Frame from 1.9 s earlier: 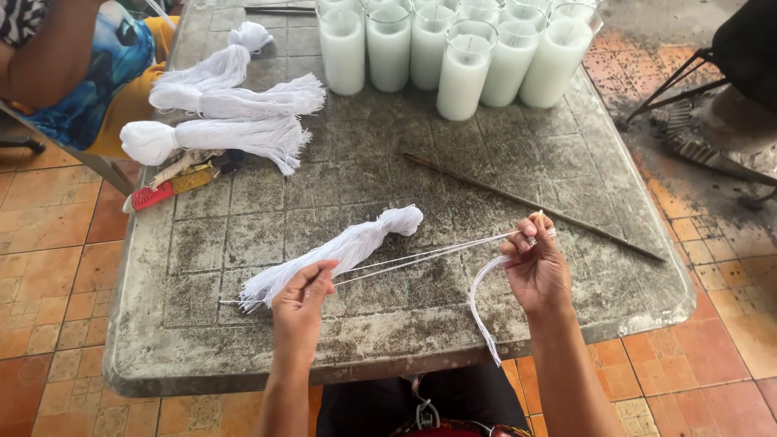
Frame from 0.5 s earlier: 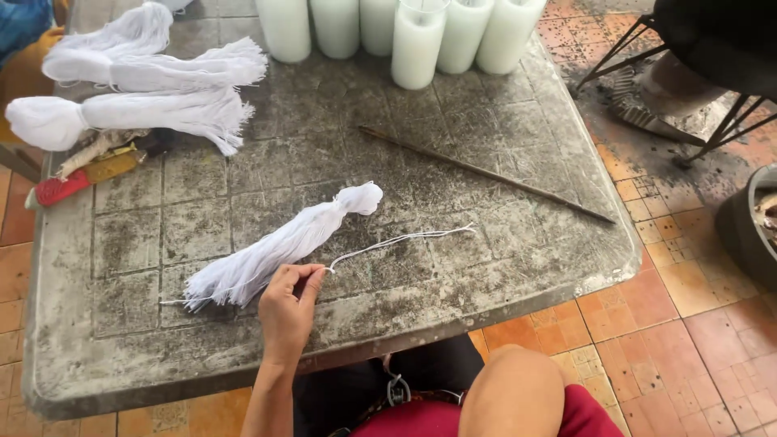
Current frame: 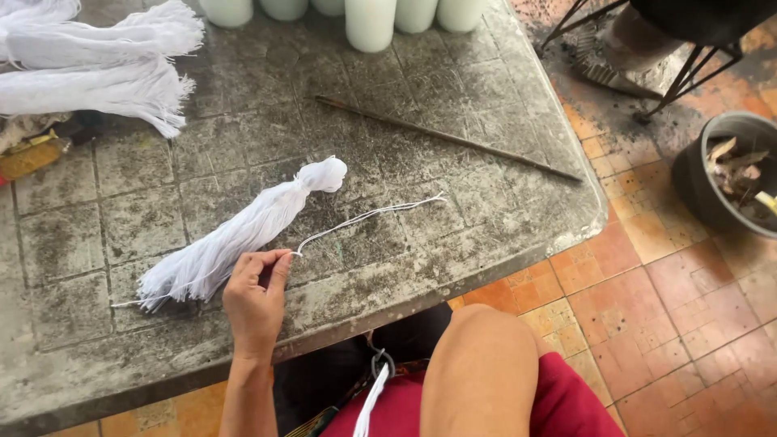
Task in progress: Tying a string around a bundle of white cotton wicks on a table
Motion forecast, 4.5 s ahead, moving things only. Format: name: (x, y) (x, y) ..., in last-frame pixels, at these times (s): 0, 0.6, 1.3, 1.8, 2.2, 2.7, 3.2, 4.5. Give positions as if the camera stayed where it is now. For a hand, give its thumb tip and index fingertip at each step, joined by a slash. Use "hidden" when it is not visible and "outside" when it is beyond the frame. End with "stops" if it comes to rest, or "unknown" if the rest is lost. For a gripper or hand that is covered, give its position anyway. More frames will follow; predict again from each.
thin bunch of white wick strands: (371, 401) hidden (330, 299) (323, 290) (366, 263) (356, 275) stops
white cotton string: (368, 215) (364, 209) (292, 262) (265, 329) (306, 301) (355, 243) (347, 242) (314, 263)
left hand: (288, 256)/(289, 257) (289, 251)/(293, 247) (298, 283)/(299, 282) (312, 279)/(309, 273) (367, 281)/(363, 274) (344, 242)/(338, 246) (339, 250)/(340, 245) (332, 260)/(331, 264)

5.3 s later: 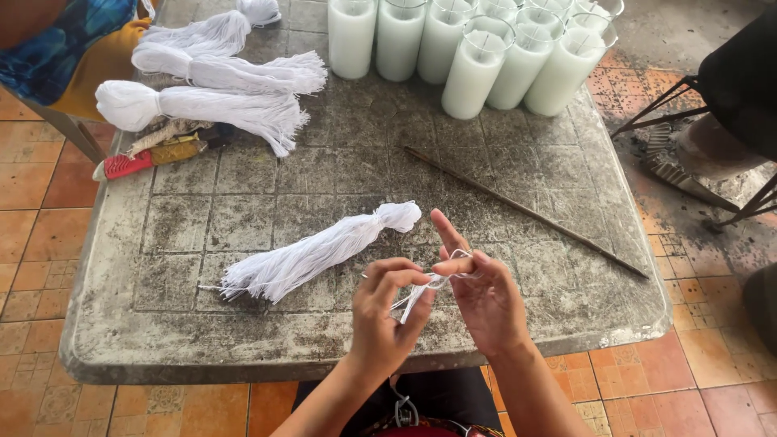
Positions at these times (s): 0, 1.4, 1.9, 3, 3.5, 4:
thin bunch of white wick strands: (421, 289) (525, 236) (461, 215) (483, 251) (469, 346) (502, 299)
white cotton string: hidden hidden hidden hidden (411, 274) (440, 254)
left hand: (430, 288)/(422, 277) (380, 225)/(375, 226) (386, 242)/(386, 229) (386, 238)/(387, 226) (372, 229)/(373, 215) (379, 271)/(395, 252)
right hand: (475, 255)/(440, 269) (614, 215)/(605, 222) (432, 218)/(434, 218) (425, 226)/(427, 226) (571, 390)/(574, 394) (492, 238)/(495, 241)

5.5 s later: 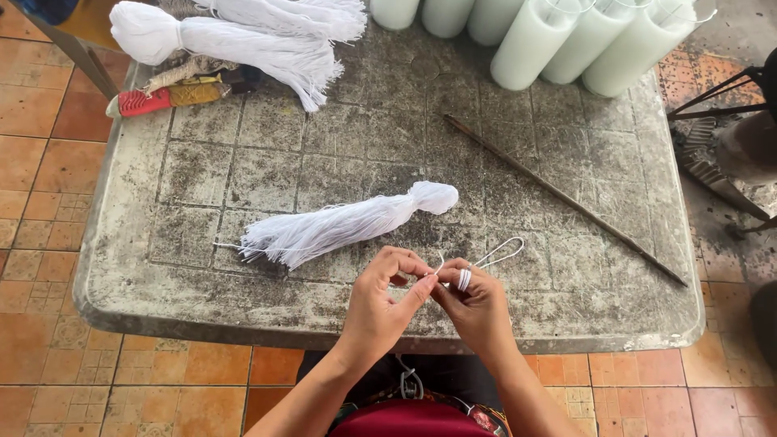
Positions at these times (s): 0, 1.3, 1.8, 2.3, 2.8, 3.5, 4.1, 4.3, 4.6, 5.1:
thin bunch of white wick strands: (464, 280) (497, 276) (489, 278) (491, 269) (486, 271) (482, 277) (494, 276) (500, 276) (504, 280) (491, 280)
white cotton string: (483, 260) (462, 252) (468, 258) (472, 254) (471, 253) (469, 257) (475, 256) (456, 275) (454, 274) (446, 278)
left hand: (433, 282)/(430, 274) (447, 289)/(448, 280) (461, 288)/(448, 245) (452, 284)/(443, 268) (444, 269)/(444, 269) (446, 282)/(444, 282) (440, 280)/(439, 263) (438, 283)/(450, 267) (447, 295)/(451, 298) (438, 295)/(441, 297)
right hand: (428, 285)/(427, 285) (461, 280)/(450, 278) (455, 287)/(445, 282) (458, 264)/(449, 262) (458, 264)/(447, 261) (450, 288)/(441, 293) (451, 290)/(448, 291) (453, 288)/(451, 286) (454, 288)/(452, 284) (448, 291)/(441, 285)

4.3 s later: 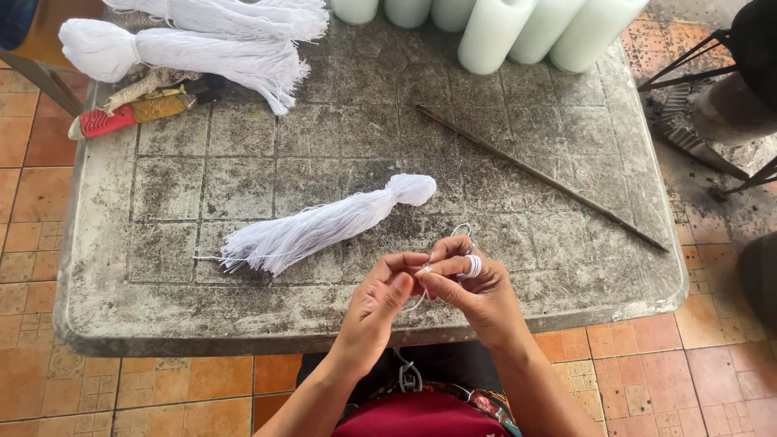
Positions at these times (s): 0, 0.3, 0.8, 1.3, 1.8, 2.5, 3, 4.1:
thin bunch of white wick strands: (474, 266) (477, 270) (465, 271) (462, 267) (492, 286) (493, 307) (469, 265) (479, 295)
white cotton string: (429, 269) (427, 269) (420, 273) (418, 274) (442, 251) (379, 254) (372, 236) (364, 326)
left hand: (410, 280)/(424, 262) (421, 290)/(426, 293) (413, 291)/(416, 293) (413, 292)/(416, 291) (370, 279)/(384, 287) (271, 233)/(269, 224) (287, 195)/(292, 187) (404, 284)/(408, 277)
right hand: (428, 283)/(425, 281) (428, 282)/(426, 279) (423, 287)/(415, 281) (424, 284)/(418, 283) (543, 216)/(542, 217) (471, 260)/(469, 260) (439, 267)/(437, 274) (409, 323)/(407, 311)

